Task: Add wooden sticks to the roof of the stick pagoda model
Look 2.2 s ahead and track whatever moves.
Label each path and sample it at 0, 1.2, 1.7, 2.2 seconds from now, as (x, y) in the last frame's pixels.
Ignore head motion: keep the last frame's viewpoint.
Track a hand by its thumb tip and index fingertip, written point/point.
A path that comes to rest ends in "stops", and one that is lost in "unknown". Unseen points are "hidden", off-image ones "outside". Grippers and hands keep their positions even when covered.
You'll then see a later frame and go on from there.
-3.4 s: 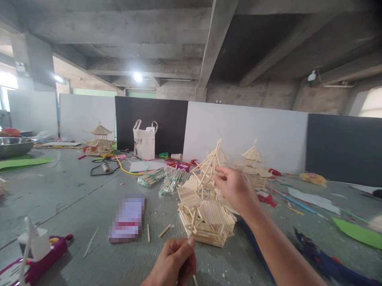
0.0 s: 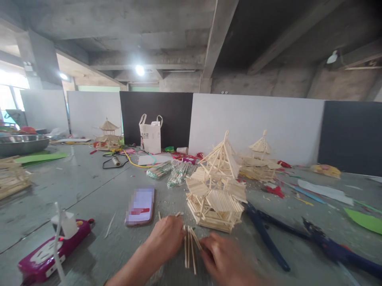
short wooden stick: (196, 239) (189, 230) (191, 229) (201, 231)
thin wooden stick: (185, 245) hidden hidden (193, 245)
right hand: (205, 250)/(199, 252) (200, 256)/(196, 249) (194, 264)/(193, 247) (205, 252)/(201, 252)

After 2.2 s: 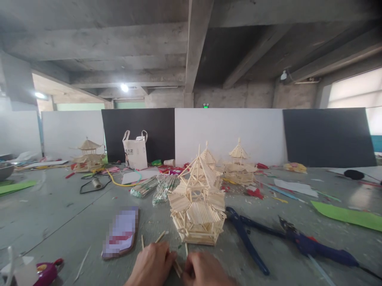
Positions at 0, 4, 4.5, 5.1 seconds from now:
short wooden stick: (186, 250) hidden hidden (192, 257)
left hand: (169, 252)/(168, 263) (196, 171)/(195, 173) stops

